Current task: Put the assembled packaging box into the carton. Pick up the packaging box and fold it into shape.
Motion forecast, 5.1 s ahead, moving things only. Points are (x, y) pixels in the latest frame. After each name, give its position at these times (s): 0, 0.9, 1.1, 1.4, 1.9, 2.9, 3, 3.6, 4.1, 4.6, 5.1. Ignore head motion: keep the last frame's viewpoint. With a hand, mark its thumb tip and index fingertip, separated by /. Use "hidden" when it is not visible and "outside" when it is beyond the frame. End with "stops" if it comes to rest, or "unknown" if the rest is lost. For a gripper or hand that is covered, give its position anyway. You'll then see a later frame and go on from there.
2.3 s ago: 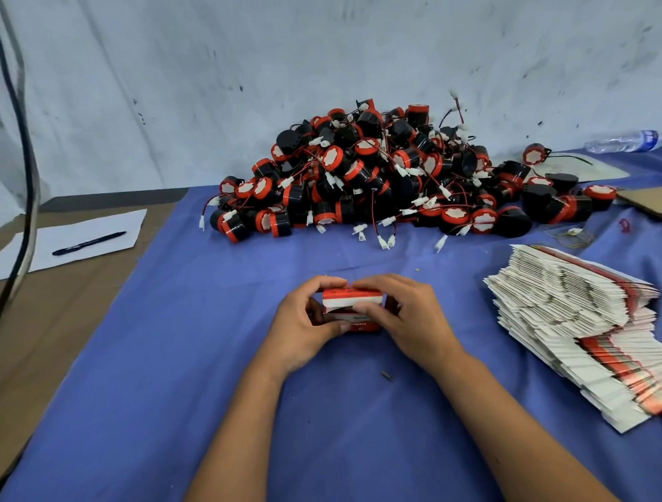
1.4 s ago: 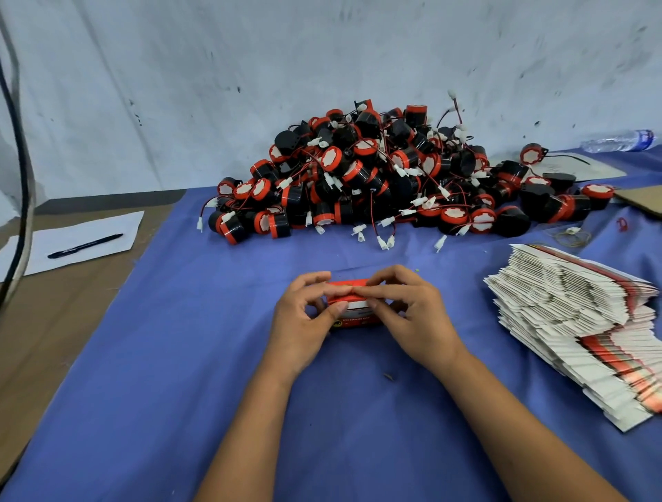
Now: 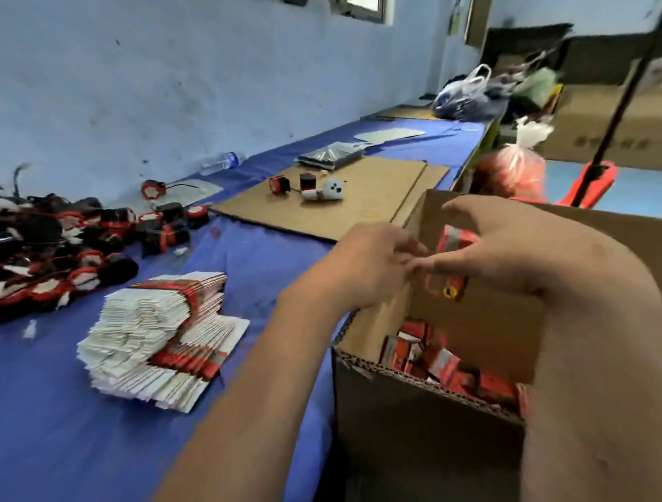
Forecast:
red and white packaging box: hidden (121, 302) (107, 307) outside outside outside outside outside outside outside outside
left hand: (420, 261)/(422, 254) (80, 330)/(87, 337) (57, 337)/(83, 345) outside outside outside outside outside outside outside outside
right hand: (409, 264)/(435, 223) (135, 307)/(162, 307) (152, 286)/(150, 298) outside outside outside outside outside outside outside outside

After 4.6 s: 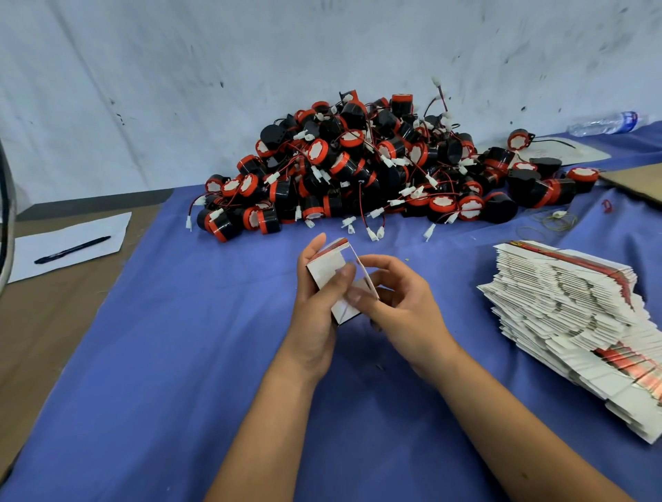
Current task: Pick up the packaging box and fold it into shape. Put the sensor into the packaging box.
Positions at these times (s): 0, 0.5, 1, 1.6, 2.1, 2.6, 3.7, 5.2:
red and white packaging box: (341, 281) (346, 279) (347, 279) (366, 270) (346, 264) (360, 261) (307, 298) (312, 294)
black and red wired sensor: (499, 207) (499, 207) (499, 207) (499, 207) (499, 207) (499, 207) (357, 303) (322, 311)
left hand: (356, 264)/(333, 240) (327, 260)/(340, 241) (345, 266)/(341, 238) (341, 262)/(357, 247) (341, 267)/(336, 267) (379, 270)/(346, 229) (272, 281)/(269, 291) (306, 276)/(309, 282)
right hand: (347, 290)/(355, 264) (345, 295)/(359, 274) (345, 284)/(360, 287) (357, 285)/(361, 268) (364, 316)/(333, 294) (415, 250)/(418, 246) (378, 316)/(366, 278) (316, 280)/(321, 297)

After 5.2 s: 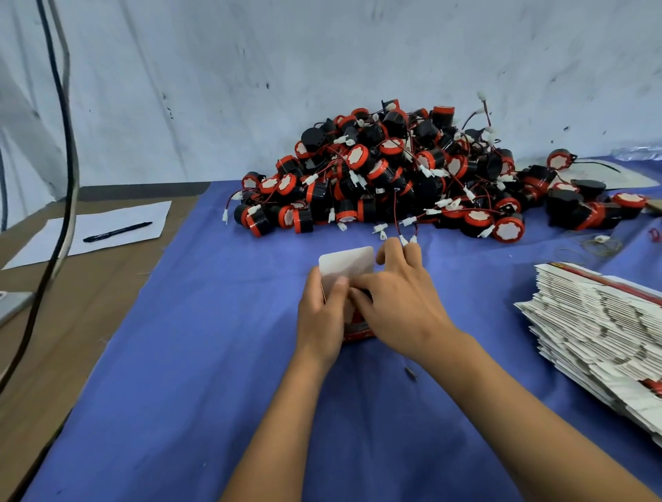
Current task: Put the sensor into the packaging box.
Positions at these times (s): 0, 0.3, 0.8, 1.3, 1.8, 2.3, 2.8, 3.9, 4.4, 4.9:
red and white packaging box: (349, 295) (360, 284) (360, 287) (367, 285) (375, 288) (378, 281) (372, 277) (385, 280) (390, 281) (393, 293)
black and red wired sensor: (354, 313) hidden hidden hidden (375, 296) (375, 292) hidden hidden hidden (389, 299)
left hand: (344, 277)/(346, 283) (350, 269)/(353, 290) (341, 268)/(352, 294) (360, 269)/(359, 283) (364, 292)/(354, 272) (380, 293)/(367, 290) (378, 297)/(369, 288) (380, 297)/(372, 290) (401, 324)/(383, 292) (386, 316)/(375, 283)
right hand: (355, 281)/(357, 298) (377, 276)/(378, 290) (367, 296)/(378, 308) (374, 289)/(378, 297) (392, 280)/(404, 267) (395, 277)/(371, 267) (386, 281)/(374, 282) (378, 289)/(378, 308) (387, 296)/(385, 310) (404, 281)/(397, 283)

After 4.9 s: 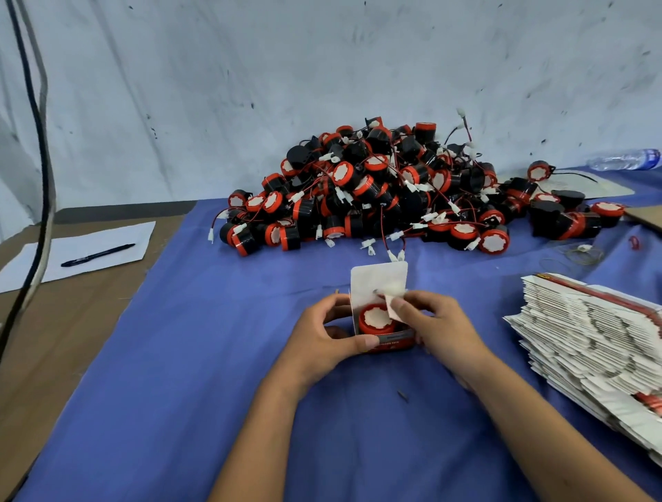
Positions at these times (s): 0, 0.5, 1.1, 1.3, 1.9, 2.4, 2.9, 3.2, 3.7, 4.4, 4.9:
red and white packaging box: (382, 312) (380, 301) (381, 306) (375, 298) (377, 297) (385, 298) (384, 301) (389, 311) (390, 300) (393, 307) (387, 298)
left hand: (375, 336)/(364, 301) (370, 313)/(370, 303) (389, 310)/(372, 305) (372, 320)/(371, 314) (380, 318)/(378, 309) (385, 328)/(382, 311) (384, 324)/(384, 310) (389, 317)/(385, 310) (386, 324)/(384, 309) (402, 346)/(391, 308) (381, 343)/(386, 307)
right hand: (392, 298)/(386, 300) (380, 307)/(386, 294) (399, 304)/(392, 304) (382, 304)/(383, 311) (392, 308)/(375, 313) (384, 315)/(389, 323) (387, 305)/(376, 324) (383, 300)/(377, 303) (393, 321)/(380, 331) (388, 307)/(394, 323) (370, 331)/(378, 344)

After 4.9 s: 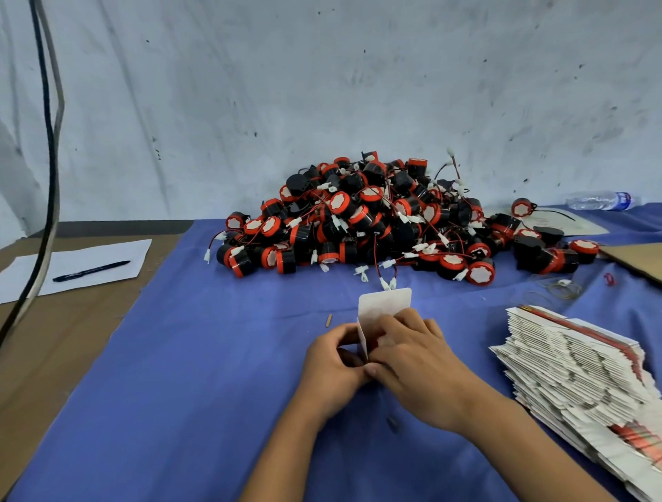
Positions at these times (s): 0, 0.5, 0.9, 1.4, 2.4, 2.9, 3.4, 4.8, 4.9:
red and white packaging box: (380, 325) (389, 329) (399, 331) (395, 341) (373, 351) (371, 354) (377, 353) (383, 354) (383, 354)
left hand: (373, 370)/(378, 334) (377, 325)/(374, 336) (374, 324)/(378, 315) (384, 342)/(384, 330) (367, 364)/(367, 344) (370, 374)/(363, 317) (364, 350)/(370, 335) (364, 357)/(368, 359) (365, 359)/(368, 361)
right hand: (363, 357)/(370, 370) (393, 338)/(391, 364) (410, 313)/(396, 342) (429, 316)/(434, 318) (375, 366)/(377, 344) (379, 349)/(369, 329) (388, 349)/(379, 340) (388, 358)/(388, 356) (389, 364)/(387, 357)

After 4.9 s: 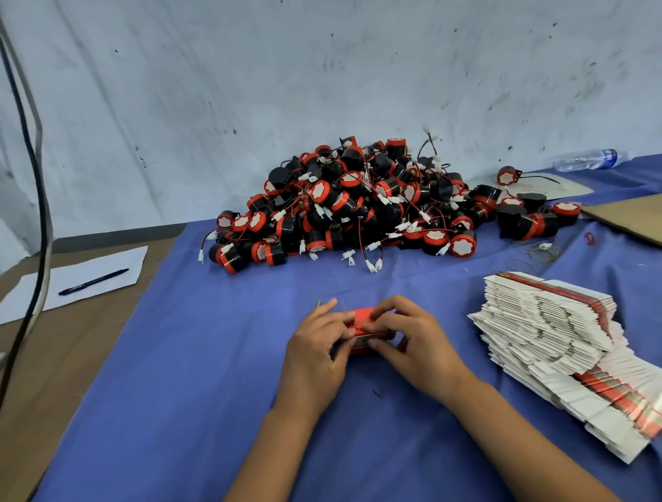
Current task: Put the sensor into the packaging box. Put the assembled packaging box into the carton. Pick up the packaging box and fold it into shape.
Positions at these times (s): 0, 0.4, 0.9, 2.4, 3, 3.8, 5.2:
red and white packaging box: (365, 330) (354, 329) outside hidden hidden hidden hidden
red and white packaging box: hidden hidden hidden (391, 249) (326, 286) (338, 296) (296, 328)
left hand: (349, 337)/(351, 338) (352, 344)/(353, 332) outside (420, 266)/(389, 251) (331, 314)/(338, 303) (329, 314)/(333, 292) (307, 304)/(305, 288)
right hand: (371, 339)/(368, 333) (372, 352)/(370, 337) outside (430, 266)/(413, 270) (340, 316)/(336, 306) (321, 332)/(338, 281) (293, 377)/(306, 296)

